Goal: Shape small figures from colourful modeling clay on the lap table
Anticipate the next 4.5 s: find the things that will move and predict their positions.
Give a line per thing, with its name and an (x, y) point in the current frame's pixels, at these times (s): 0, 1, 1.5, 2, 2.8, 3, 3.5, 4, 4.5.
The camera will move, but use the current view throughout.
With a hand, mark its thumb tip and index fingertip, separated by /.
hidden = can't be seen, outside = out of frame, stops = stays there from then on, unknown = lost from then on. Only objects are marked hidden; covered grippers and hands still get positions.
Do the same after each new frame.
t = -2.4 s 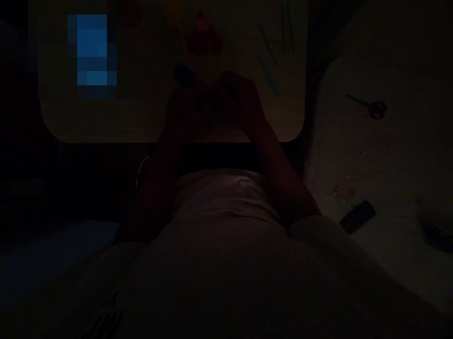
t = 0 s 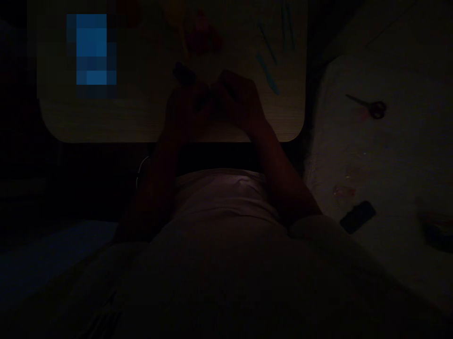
right hand: (209, 75)/(216, 97) (203, 84)/(216, 97) (206, 79)/(216, 97) (206, 78)/(217, 97) (210, 79)/(217, 98) (206, 78)/(214, 96) (208, 76)/(216, 97) (207, 78)/(215, 97) (205, 81)/(214, 97)

